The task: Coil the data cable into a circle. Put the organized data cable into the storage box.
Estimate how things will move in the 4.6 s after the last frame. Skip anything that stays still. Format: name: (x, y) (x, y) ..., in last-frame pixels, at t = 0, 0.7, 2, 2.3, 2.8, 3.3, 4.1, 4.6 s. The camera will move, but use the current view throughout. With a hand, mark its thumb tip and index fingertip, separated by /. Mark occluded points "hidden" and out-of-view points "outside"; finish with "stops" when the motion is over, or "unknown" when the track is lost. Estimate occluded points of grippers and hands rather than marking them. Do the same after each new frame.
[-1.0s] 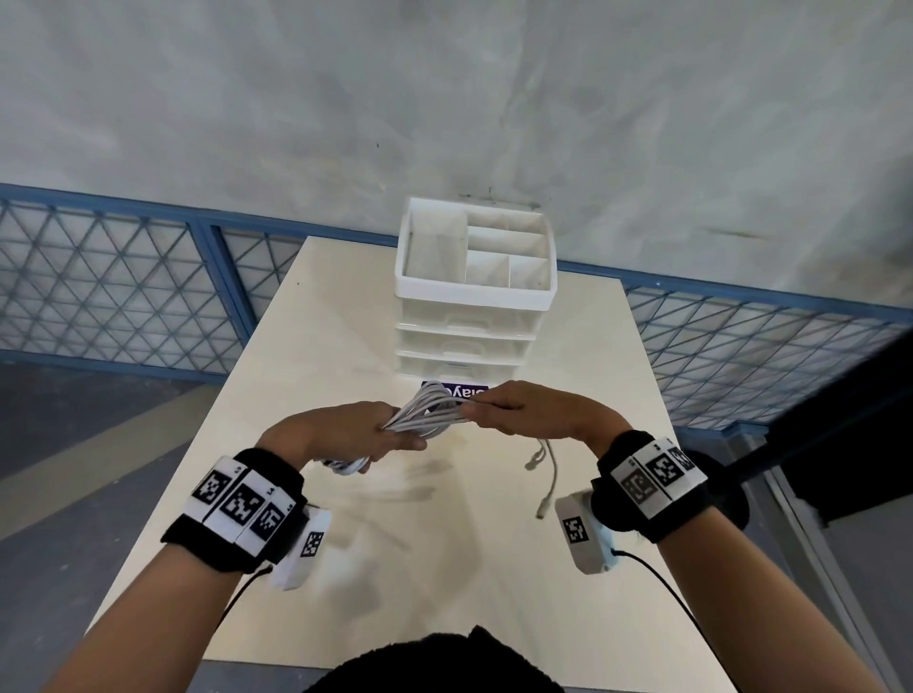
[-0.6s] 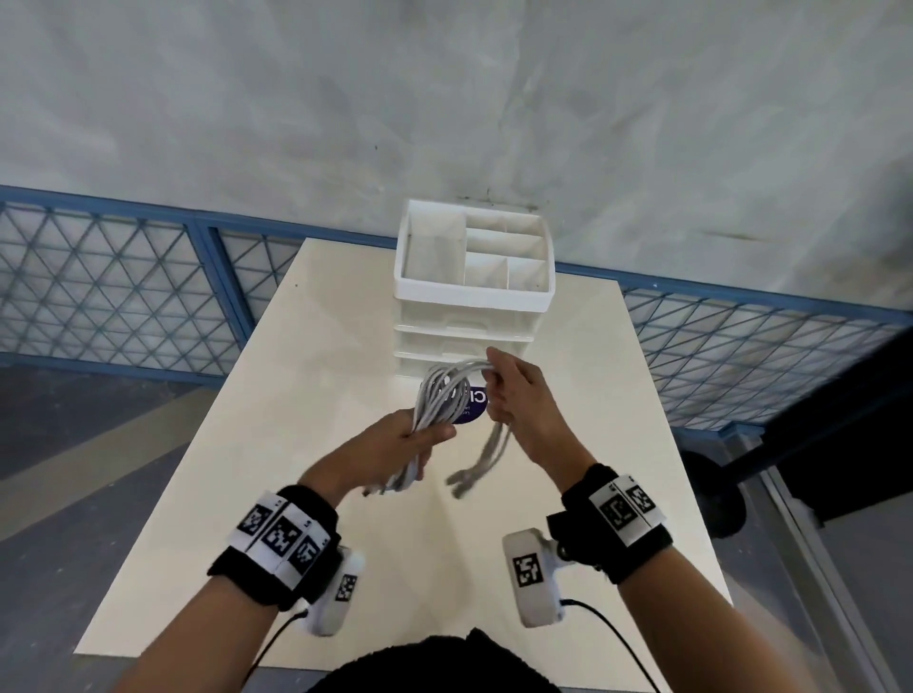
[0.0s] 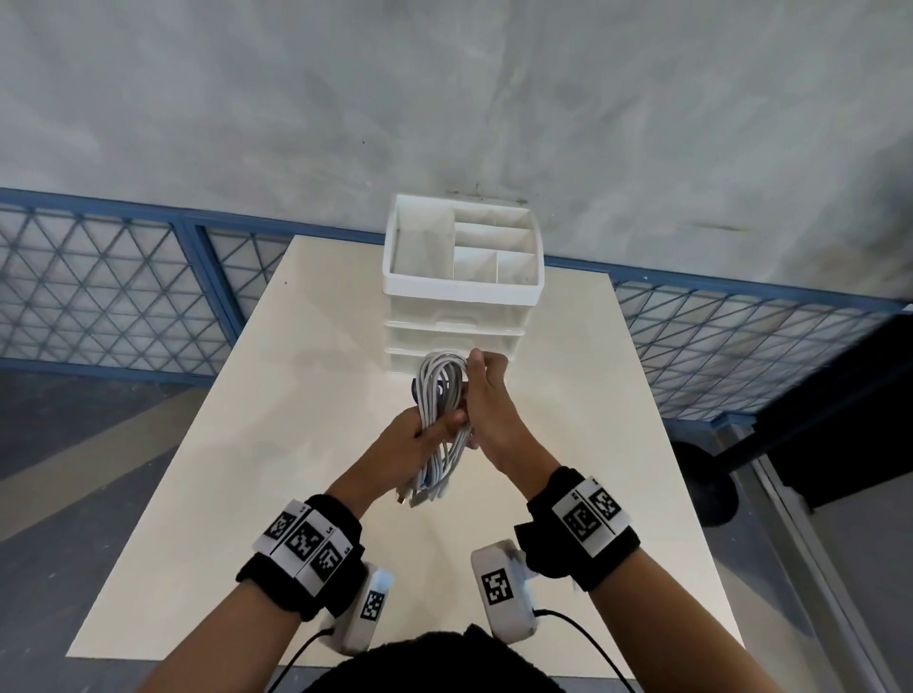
bundle of white data cables: (437, 426) (461, 433) (461, 418) (460, 421) (455, 415) (523, 363) (432, 297) (447, 357)
left hand: (462, 408)/(477, 429) (499, 450)/(485, 460) (487, 473)/(471, 460) (467, 456)/(464, 465) (468, 452)/(466, 440) (447, 354)/(450, 358) (441, 371)/(461, 380) (441, 383)/(458, 388)
right hand: (473, 350)/(460, 372) (444, 345)/(468, 379) (436, 379)/(446, 399) (435, 372)/(456, 388) (436, 391)/(419, 405) (507, 340)/(509, 366) (419, 306)/(421, 305) (428, 362)/(438, 354)

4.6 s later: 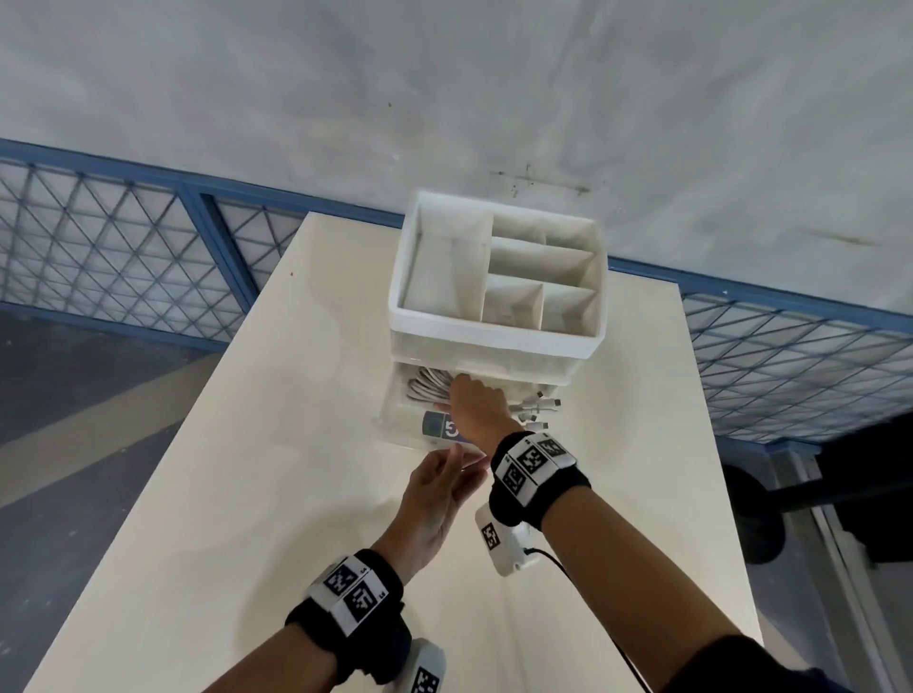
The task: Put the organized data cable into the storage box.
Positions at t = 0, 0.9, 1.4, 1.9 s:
right hand: (443, 403)/(457, 391) (433, 436)/(448, 362) (422, 427)/(459, 358) (462, 397)/(469, 371)

